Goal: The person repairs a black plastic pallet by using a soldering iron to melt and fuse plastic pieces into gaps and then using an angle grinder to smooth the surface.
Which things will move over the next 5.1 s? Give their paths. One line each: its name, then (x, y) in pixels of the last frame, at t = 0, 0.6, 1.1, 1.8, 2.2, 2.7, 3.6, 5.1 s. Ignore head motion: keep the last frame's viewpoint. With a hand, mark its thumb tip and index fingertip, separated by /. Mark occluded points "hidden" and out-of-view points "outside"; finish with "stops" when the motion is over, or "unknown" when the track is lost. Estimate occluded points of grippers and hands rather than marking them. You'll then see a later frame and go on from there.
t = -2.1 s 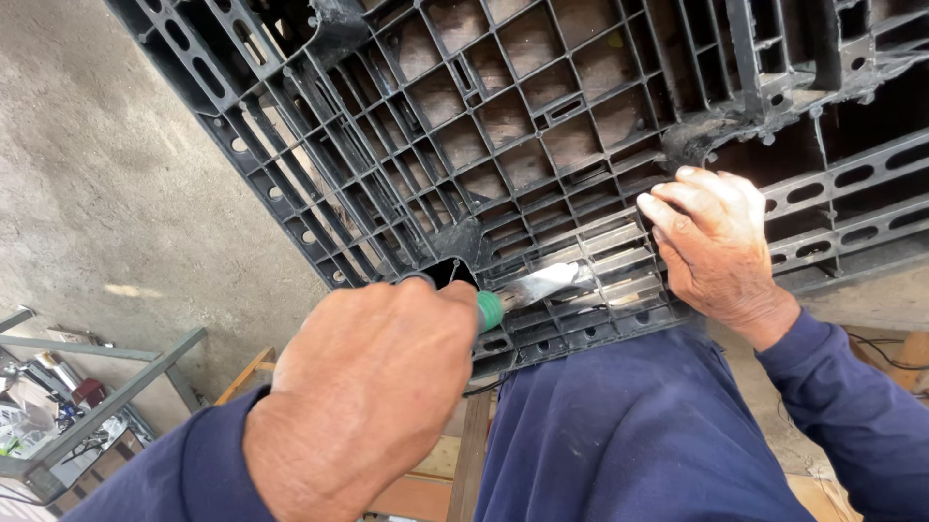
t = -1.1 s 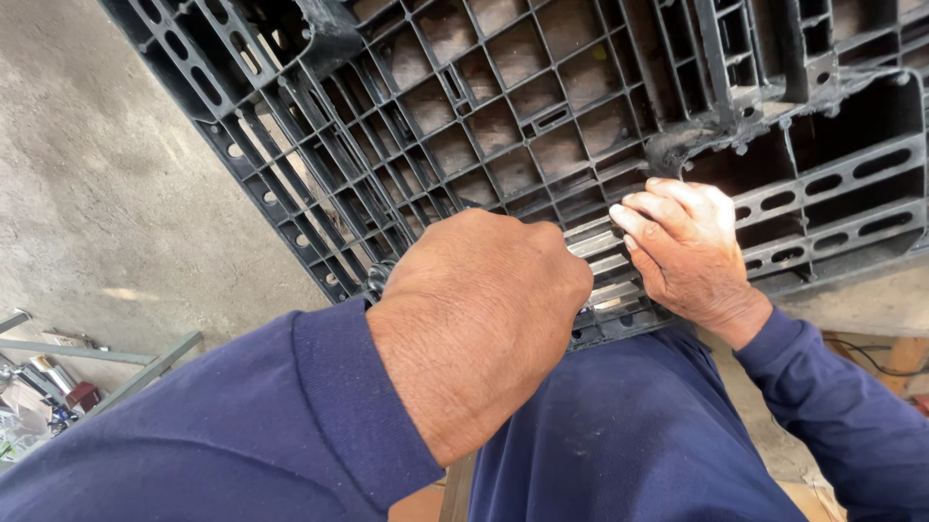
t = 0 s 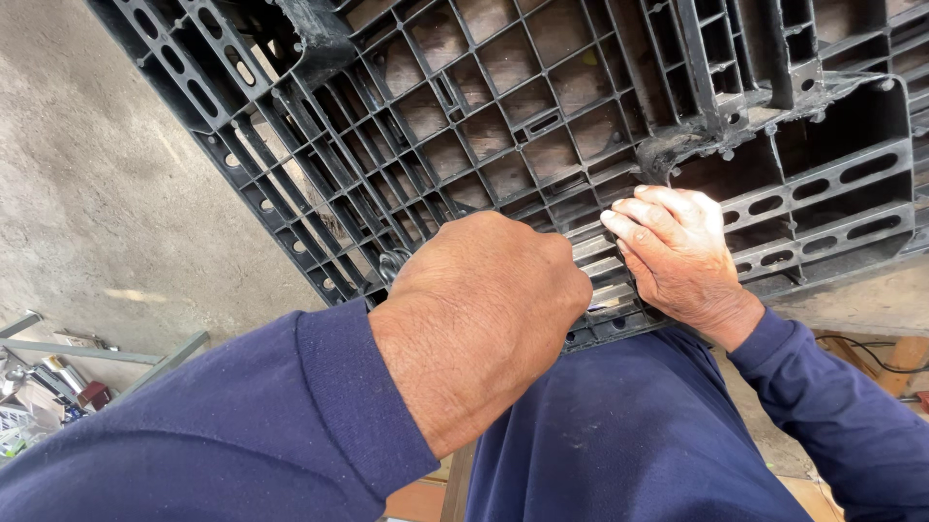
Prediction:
soldering iron with green and black handle: (395, 265) (406, 264) (415, 274) (391, 267) (493, 305) (370, 248) (533, 302) (670, 380)
left hand: (501, 358)/(503, 332) (493, 369)/(500, 349) (514, 384)/(512, 355) (505, 356)/(489, 358) (441, 352)/(432, 340) (501, 308)/(475, 329) (510, 256)/(493, 259) (530, 296)/(526, 288)
right hand: (621, 243)/(606, 216) (621, 243)/(607, 218) (620, 245)/(605, 218) (619, 242)/(603, 214) (614, 241)/(600, 214) (607, 232)/(595, 204) (624, 230)/(606, 205) (689, 438)/(704, 401)

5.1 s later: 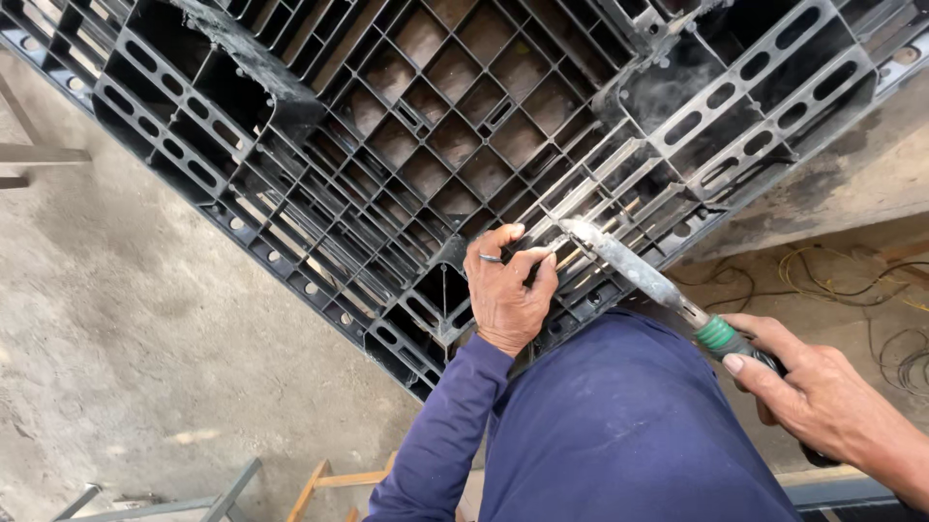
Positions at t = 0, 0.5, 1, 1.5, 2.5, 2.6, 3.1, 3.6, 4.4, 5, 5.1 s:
soldering iron with green and black handle: (697, 318) (700, 311) (698, 321) (693, 351) (684, 297) (678, 284) (721, 381) (642, 378) (611, 379) (617, 371) (616, 370)
left hand: (551, 260)/(546, 251) (552, 258)/(543, 251) (549, 257)/(543, 249) (523, 244)/(528, 227) (516, 256)/(537, 243) (515, 256)/(536, 242) (516, 242)/(538, 234) (513, 249)/(544, 244) (537, 245)/(546, 249) stops
right hand: (731, 362)/(734, 329) (742, 348)/(728, 317) (732, 360)/(727, 328) (721, 405)/(721, 352) (734, 349)/(722, 275) (725, 345)/(713, 268) (776, 432)/(761, 371) (673, 437)/(665, 376) (629, 426)/(634, 374) (635, 425)/(640, 370) (636, 423)/(640, 369)

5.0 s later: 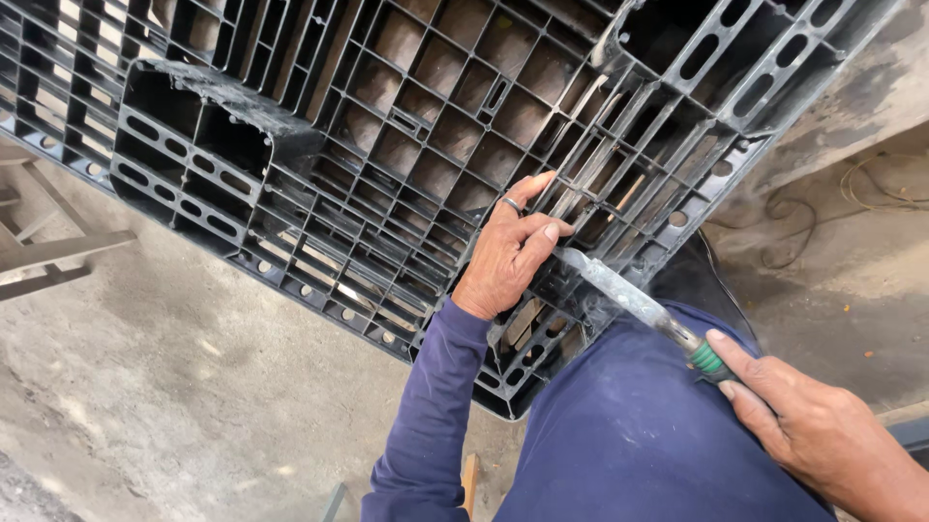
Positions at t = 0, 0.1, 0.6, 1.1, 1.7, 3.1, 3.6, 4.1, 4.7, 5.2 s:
soldering iron with green and black handle: (688, 342) (686, 341) (739, 332) (720, 314) (696, 306) (703, 325) (692, 346) (691, 355) (739, 251) (704, 156)
left hand: (552, 229)/(568, 229) (553, 231)/(569, 229) (551, 228)/(568, 225) (553, 228)/(567, 231) (549, 230)/(564, 234) (528, 224)/(541, 217) (499, 215)/(510, 194) (497, 214)/(510, 192) (506, 211)/(505, 187) (507, 193)/(500, 169)
right hand: (723, 398)/(715, 336) (723, 395)/(715, 335) (785, 395)/(779, 330) (836, 377)/(746, 322) (820, 367)/(719, 312) (772, 380)/(742, 330) (747, 412)/(731, 344) (736, 422)/(731, 355) (884, 243)/(786, 257) (839, 106)/(731, 151)

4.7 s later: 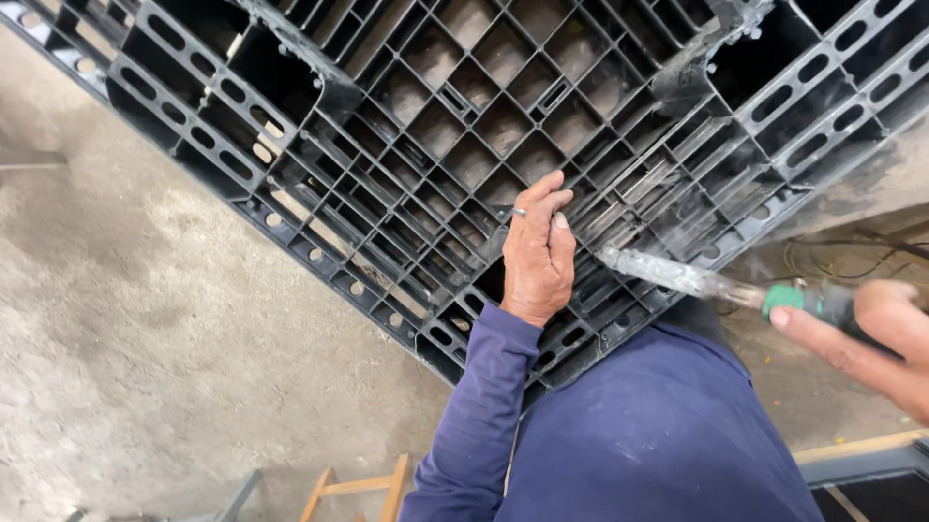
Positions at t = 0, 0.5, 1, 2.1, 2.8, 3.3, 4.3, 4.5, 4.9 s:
soldering iron with green and black handle: (752, 297) (759, 205) (709, 210) (737, 307) (687, 307) (900, 257) outside outside outside
left hand: (559, 216)/(565, 191) (561, 197)/(561, 172) (552, 194)/(551, 171) (532, 193)/(543, 173) (500, 187)/(495, 169) (728, 259)/(727, 250) outside outside outside
right hand: (884, 318)/(797, 313) (898, 189)/(791, 207) (841, 201)/(736, 217) (802, 375)/(786, 304) (725, 365)/(717, 309) (877, 353)/(855, 292) outside outside outside

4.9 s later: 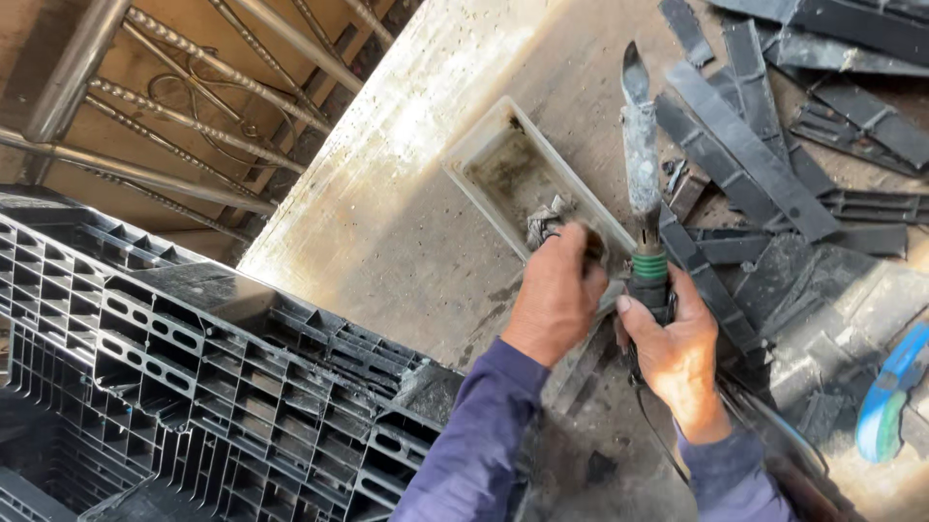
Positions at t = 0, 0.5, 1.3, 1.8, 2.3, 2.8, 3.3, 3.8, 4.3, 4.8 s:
soldering iron with green and black handle: (649, 244) (643, 265) outside outside outside outside outside outside outside outside
small crumpled grey rag: (555, 229) (608, 306) outside outside outside outside outside outside outside outside
left hand: (598, 262)/(590, 235) (591, 294)/(601, 290) outside outside outside outside outside outside outside outside
right hand: (624, 299)/(637, 266) (618, 328)/(628, 294) outside outside outside outside outside outside outside outside

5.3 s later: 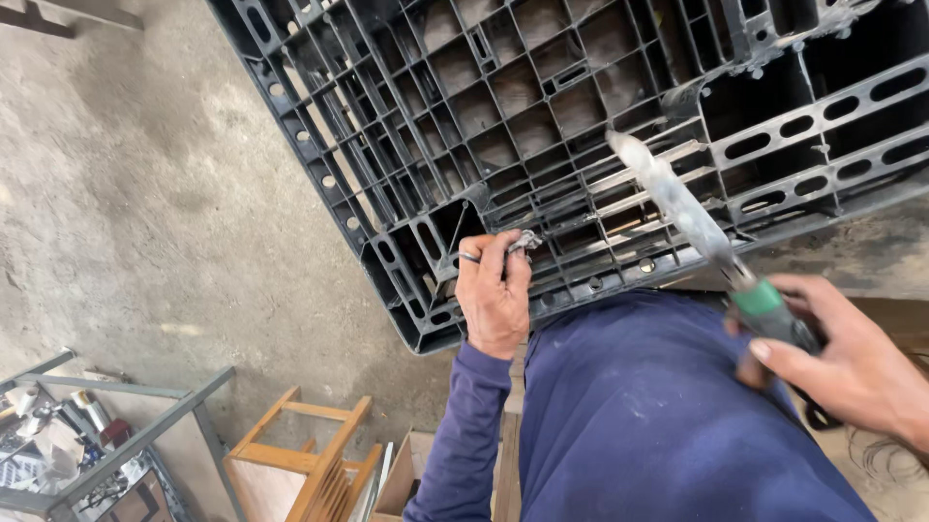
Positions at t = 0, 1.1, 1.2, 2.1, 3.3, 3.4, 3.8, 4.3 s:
soldering iron with green and black handle: (739, 276) (687, 243) (684, 241) (675, 232) (826, 273) (783, 290) (690, 256) (807, 305)
small crumpled grey rag: (524, 241) (530, 209) stops
left hand: (518, 251)/(517, 233) (539, 236)/(550, 212) (538, 236)/(549, 213) (537, 232)/(553, 208) stops
right hand: (761, 351)/(753, 294) (797, 286)/(713, 267) (782, 289)/(700, 264) (794, 275)/(701, 259) (887, 372)/(843, 328) (870, 385)/(821, 336) (792, 310)/(707, 276) (864, 386)/(842, 299)

